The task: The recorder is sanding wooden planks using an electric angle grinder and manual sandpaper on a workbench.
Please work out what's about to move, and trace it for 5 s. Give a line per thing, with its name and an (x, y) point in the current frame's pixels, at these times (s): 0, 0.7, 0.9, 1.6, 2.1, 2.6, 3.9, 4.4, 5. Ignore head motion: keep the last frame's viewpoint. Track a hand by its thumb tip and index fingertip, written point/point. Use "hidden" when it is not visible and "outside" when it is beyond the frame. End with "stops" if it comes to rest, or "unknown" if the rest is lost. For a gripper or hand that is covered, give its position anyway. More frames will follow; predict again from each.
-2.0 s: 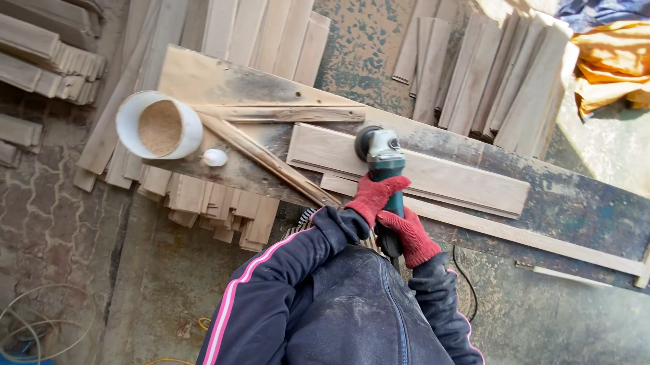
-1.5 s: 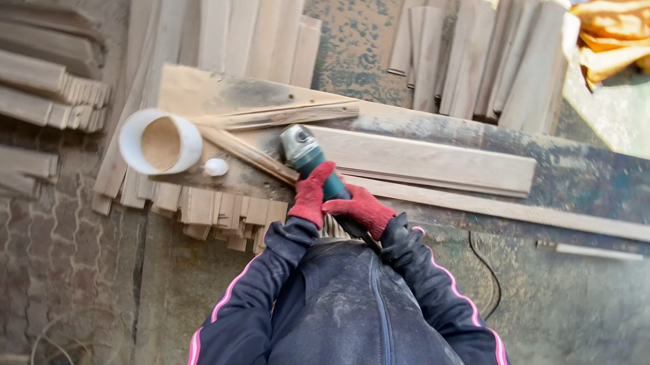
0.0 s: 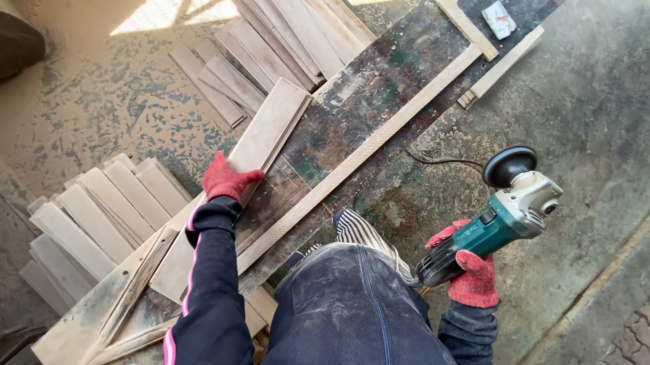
teal electric angle grinder: (495, 226) (467, 210) (441, 206) (375, 216) (397, 206) (371, 217) (271, 278) (228, 310) (234, 299)
pale grooved wooden plank: (234, 182) (112, 173) (176, 252) (237, 267) (235, 269) (238, 256) (245, 252) stops
left hand: (261, 175)/(222, 154) (79, 166)/(69, 165) (178, 259)/(187, 252) (223, 285)/(237, 280) (246, 262)/(225, 259) (272, 250)/(231, 234) (284, 307)/(290, 279) (244, 310)/(247, 293) (248, 297)/(252, 282)
right hand: (465, 254)/(459, 225) (449, 245)/(437, 214) (430, 244)/(416, 214) (381, 255)/(363, 228) (399, 245)/(382, 220) (380, 256)/(361, 233) (302, 310)/(287, 309) (251, 363)/(256, 336) (254, 346)/(260, 325)

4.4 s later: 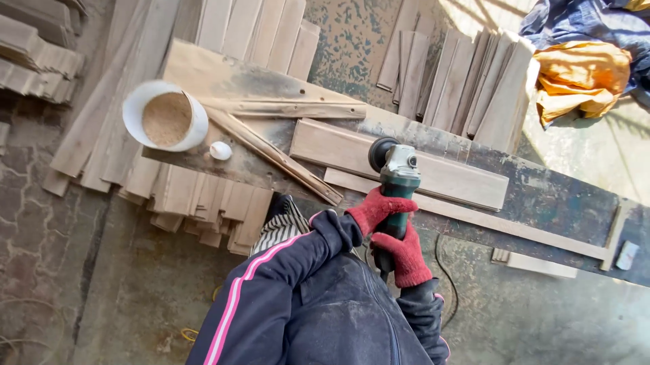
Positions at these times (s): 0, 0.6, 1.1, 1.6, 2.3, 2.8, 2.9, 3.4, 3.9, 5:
teal electric angle grinder: (397, 190) (390, 186) (359, 174) (317, 163) (382, 173) (353, 171) (337, 168) (364, 173) (343, 174) (345, 180)
left hand: (418, 207)/(407, 197) (408, 199)/(398, 191) (377, 187)/(369, 180) (341, 165)/(333, 164) (400, 185)/(392, 181) (373, 180)/(365, 176) (357, 174)/(350, 170) (384, 181)/(378, 178) (365, 179)/(355, 175) (370, 182)/(357, 182)
right hand: (370, 239)/(385, 228) (369, 230)/(382, 223) (345, 223)/(360, 214) (304, 215)/(322, 201) (361, 218)/(377, 212) (335, 219)/(353, 209) (321, 216)/(339, 204) (346, 218)/(362, 208) (326, 222)/(344, 208) (326, 234)/(344, 219)

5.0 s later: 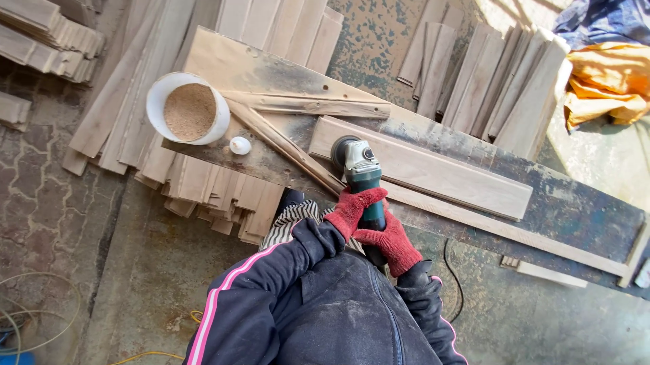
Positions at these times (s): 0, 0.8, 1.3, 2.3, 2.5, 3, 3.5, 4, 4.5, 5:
teal electric angle grinder: (365, 185) (352, 178) (406, 187) (406, 191) (387, 187) (381, 185) (381, 179) (397, 181) (393, 182) (355, 169)
left hand: (391, 189)/(375, 186) (376, 183)/(365, 179) (424, 198)/(412, 190) (424, 206)/(410, 197) (405, 198)/(392, 191) (397, 191)/(385, 185) (400, 187)/(388, 182) (420, 194)/(406, 185) (411, 192)/(398, 185) (377, 173)/(363, 171)
right hand: (343, 239)/(361, 224) (334, 233)/(352, 215) (377, 229)/(393, 222) (376, 232)/(392, 229) (359, 229)/(375, 222) (357, 225)/(374, 217) (358, 220)/(372, 215) (371, 223)/(385, 218) (367, 224)/(380, 219) (333, 216)/(350, 208)

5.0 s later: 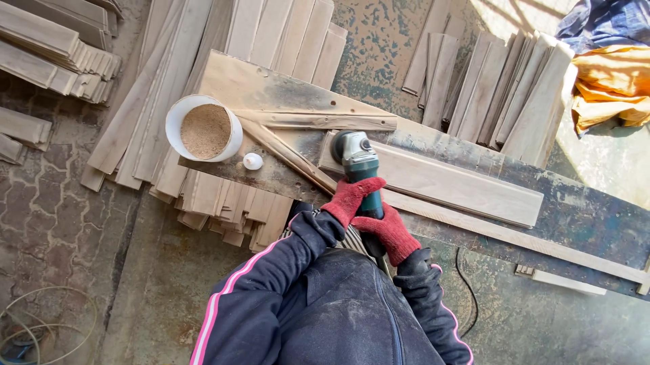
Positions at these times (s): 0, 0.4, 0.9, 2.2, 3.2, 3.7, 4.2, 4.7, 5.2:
teal electric angle grinder: (363, 176) (360, 178) (400, 187) (389, 182) (387, 185) (428, 196) (359, 179) (430, 195) (430, 201)
left hand: (385, 179)/(370, 178) (382, 182)/(367, 182) (419, 195)/(405, 190) (409, 188)/(394, 184) (411, 196)/(395, 188) (443, 206)/(429, 195) (383, 182)/(367, 176) (449, 206)/(434, 194) (453, 215)/(438, 204)
right hand: (342, 223)/(359, 215) (343, 224)/(358, 214) (373, 231)/(387, 226) (367, 228)/(380, 221) (371, 231)/(382, 225) (406, 235)/(410, 228) (353, 220)/(358, 211) (415, 235)/(419, 229) (412, 246)/(417, 238)

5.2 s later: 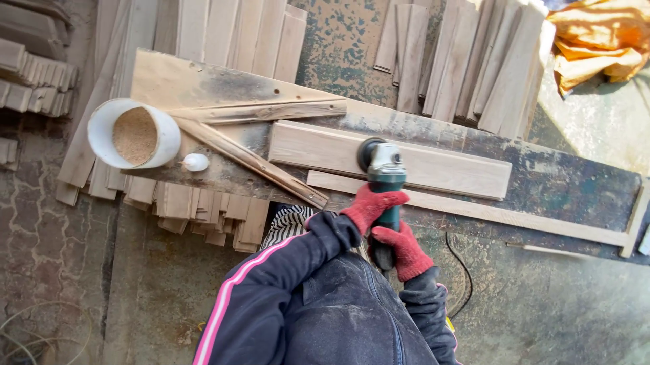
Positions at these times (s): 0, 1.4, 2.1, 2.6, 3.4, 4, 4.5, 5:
teal electric angle grinder: (385, 187) (340, 191) (435, 217) (347, 188) (425, 205) (318, 173) (430, 202) (444, 201)
left hand: (409, 198)/(397, 188) (363, 200)/(351, 188) (449, 230)/(435, 217) (372, 199)/(357, 187) (444, 221)/(430, 207) (350, 172)/(329, 168) (447, 215)/(433, 200) (466, 214)/(446, 201)
right hand: (367, 234)/(375, 225) (328, 239)/(336, 223) (409, 250)/(411, 246) (332, 234)/(340, 222) (399, 238)/(399, 238) (310, 216)/(317, 206) (415, 242)/(417, 236) (430, 246)/(432, 237)

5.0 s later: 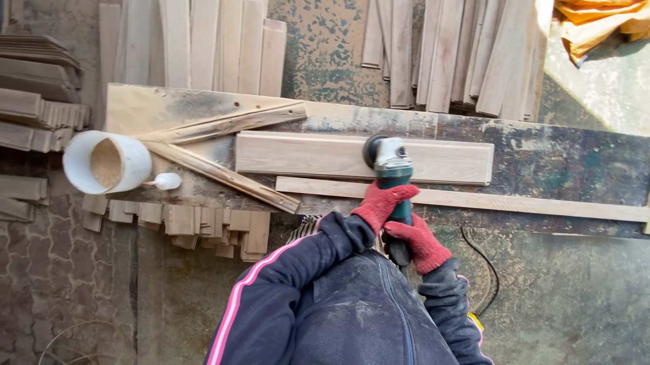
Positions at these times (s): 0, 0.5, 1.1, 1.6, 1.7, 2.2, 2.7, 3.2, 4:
teal electric angle grinder: (394, 182) (362, 182) (373, 186) (290, 180) (304, 179) (470, 211) (563, 238) (600, 206) (603, 190)
left hand: (417, 192)/(402, 182) (387, 187)/(373, 179) (394, 198)/(381, 188) (310, 179)/(304, 180) (323, 177)/(315, 178) (504, 231)/(492, 215) (588, 278)/(562, 249) (435, 218)/(438, 178) (432, 211)/(425, 175)
right hand: (381, 229)/(388, 220) (356, 228)/(363, 218) (354, 233)/(361, 226) (292, 225)/(300, 209) (306, 222)/(312, 209) (454, 251)/(454, 238) (516, 267)/(529, 250) (574, 229)/(596, 231) (574, 225)/(614, 199)

